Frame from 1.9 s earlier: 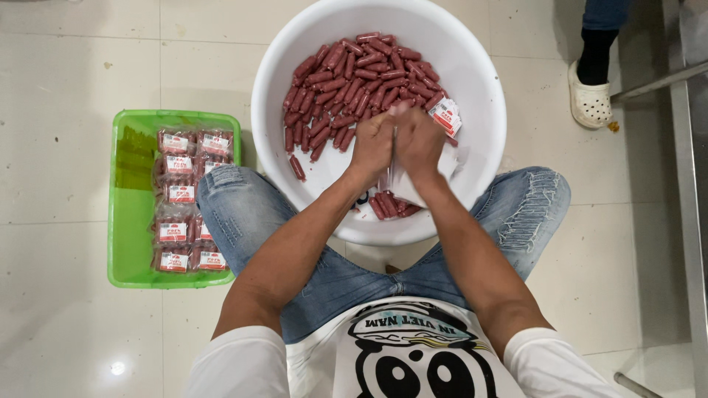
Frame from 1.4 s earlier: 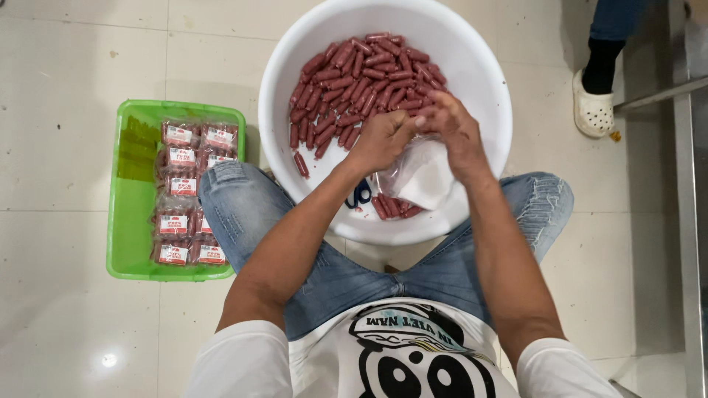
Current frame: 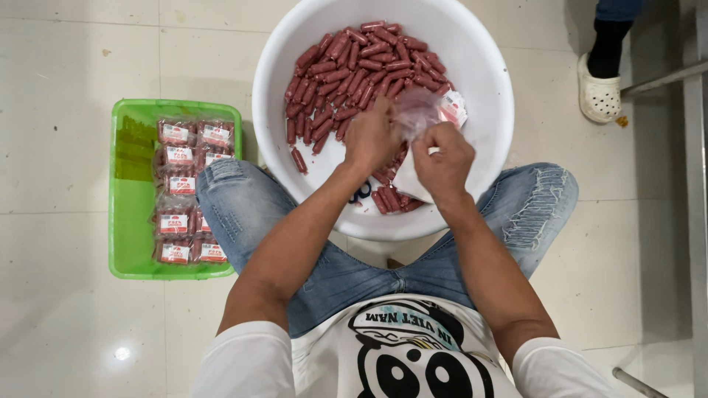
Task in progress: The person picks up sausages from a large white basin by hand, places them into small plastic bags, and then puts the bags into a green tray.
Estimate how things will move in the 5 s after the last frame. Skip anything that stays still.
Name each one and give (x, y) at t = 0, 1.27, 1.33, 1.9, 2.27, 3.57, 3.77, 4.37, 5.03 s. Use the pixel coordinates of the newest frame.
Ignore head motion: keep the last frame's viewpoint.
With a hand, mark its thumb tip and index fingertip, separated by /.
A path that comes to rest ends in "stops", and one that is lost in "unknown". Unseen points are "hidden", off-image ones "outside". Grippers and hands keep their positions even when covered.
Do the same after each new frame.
clear plastic bag: (416, 115) (446, 100) (444, 98) (399, 91) (270, 48) (345, 52) (370, 64) (365, 63) (369, 69)
handful of red sausages: hidden hidden hidden hidden (345, 116) (432, 44) (406, 64) (362, 72) (362, 73)
left hand: (403, 128)/(396, 119) (418, 116)/(415, 103) (416, 114)/(415, 111) (372, 70)/(385, 77) (225, 27)/(228, 22) (316, 36)/(325, 36) (349, 52)/(359, 53) (340, 44)/(358, 51) (344, 51)/(353, 55)
right hand: (422, 137)/(424, 148) (443, 75)/(435, 96) (443, 74)/(437, 94) (390, 75)/(391, 76) (333, 115)/(337, 120) (432, 33)/(435, 29) (399, 43)/(397, 28) (436, 26)/(435, 31) (391, 57)/(393, 33)

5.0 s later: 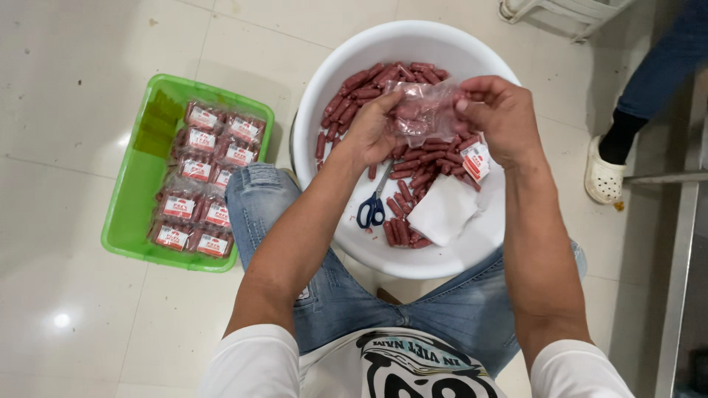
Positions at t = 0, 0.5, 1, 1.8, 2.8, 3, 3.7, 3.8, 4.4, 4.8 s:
clear plastic bag: (424, 111) (373, 64) (354, 56) (373, 63) (423, 112) (424, 117) (420, 109) (419, 107) (418, 84) (418, 87)
handful of red sausages: (416, 113) (370, 65) (351, 55) (369, 68) (418, 115) (421, 123) (419, 119) (419, 118) (413, 98) (414, 102)
handful of red sausages: hidden (370, 151) (375, 148) (384, 142) (470, 107) (456, 102) (425, 96) (416, 92) (411, 68) (412, 73)
left hand: (402, 88)/(408, 92) (361, 60)/(374, 43) (331, 37)/(332, 33) (363, 57)/(366, 42) (409, 103)/(411, 100) (411, 85)/(427, 96) (419, 91)/(414, 86) (419, 96)/(419, 85) (407, 68)/(414, 60) (407, 71)/(414, 66)
right hand: (452, 108)/(458, 86) (365, 159)/(364, 159) (331, 178)/(331, 178) (385, 139)/(388, 133) (467, 107)/(483, 92) (466, 94)/(481, 93) (446, 82)/(445, 77) (447, 84)/(443, 71) (474, 167)/(485, 164) (491, 158)/(491, 160)

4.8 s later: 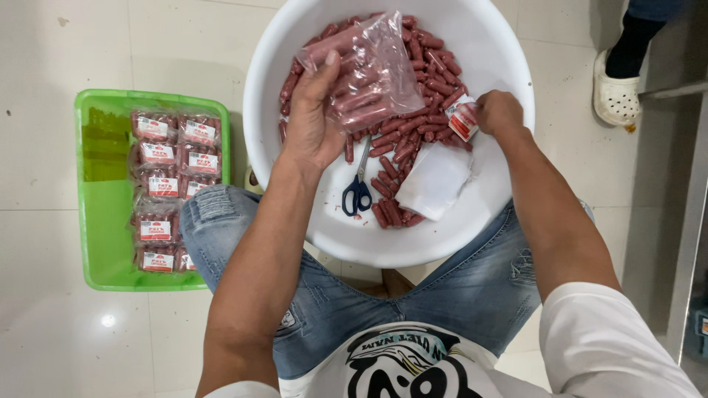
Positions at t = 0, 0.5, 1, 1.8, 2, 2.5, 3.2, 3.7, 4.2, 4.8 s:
clear plastic bag: (361, 74) (391, 102) (398, 116) (387, 117) (375, 110) (397, 262) (112, 210) (155, 190) (155, 198) (155, 198)
handful of red sausages: (360, 94) (386, 117) (391, 128) (389, 131) (377, 126) (404, 275) hidden hidden hidden hidden
handful of red sausages: (348, 57) (381, 84) (389, 100) (377, 98) (356, 90) hidden hidden hidden hidden hidden
red and white paper label: (464, 117) (515, 88) (443, 100) (384, 118) (360, 117) (394, 285) (214, 219) (155, 197) stops
left hand: (339, 60)/(352, 45) (363, 71)/(384, 72) (381, 87)/(382, 98) (383, 99)/(378, 90) (360, 104)/(353, 93) (382, 252)/(384, 247) (113, 224)/(109, 210) (142, 184)/(152, 178) (148, 190)/(131, 168) (163, 270)/(147, 264)
right hand: (476, 111)/(478, 113) (509, 88)/(527, 111) (444, 104)/(454, 122) (428, 111)/(421, 132) (464, 148)/(449, 139) (421, 270)/(412, 235) (438, 189)/(449, 199) (443, 189)/(448, 188) (448, 182)/(466, 163) (471, 154)/(472, 139)

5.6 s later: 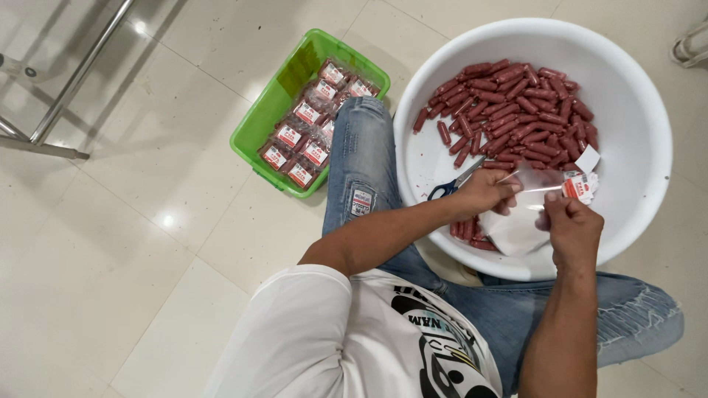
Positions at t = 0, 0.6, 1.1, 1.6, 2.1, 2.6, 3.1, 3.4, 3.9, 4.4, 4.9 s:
clear plastic bag: (533, 188) (514, 194) (525, 189) (498, 189) (498, 190) (497, 195) (484, 212) (489, 207) (505, 196) (529, 173) (524, 168)
left hand: (519, 190)/(518, 183) (525, 181)/(520, 171) (514, 177)/(514, 170) (506, 171)/(511, 179) (507, 177)/(514, 190) (543, 182)/(536, 183) (517, 181)/(514, 182) (523, 180)/(513, 183) (518, 179)/(519, 182) (536, 173)/(527, 171) (523, 168)/(524, 146)
right hand: (549, 193)/(547, 204) (546, 178)/(540, 178) (561, 177)/(560, 176) (492, 178)/(494, 194) (512, 178)/(510, 198) (552, 170)/(532, 167) (508, 195)/(506, 197) (509, 195)/(510, 194) (516, 191)/(514, 185) (510, 181)/(521, 182) (536, 178)/(537, 190)

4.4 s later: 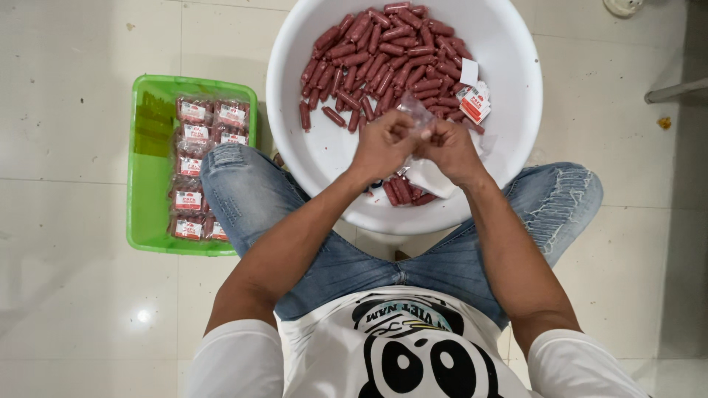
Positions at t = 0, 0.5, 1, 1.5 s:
clear plastic bag: (416, 130) (410, 127) (424, 129) (437, 127)
left hand: (421, 130)/(413, 131) (409, 128)/(399, 107) (439, 161)/(439, 137) (411, 103)/(416, 104)
right hand: (405, 146)/(415, 141) (425, 130)/(432, 141) (461, 114)/(470, 117) (439, 113)/(447, 119)

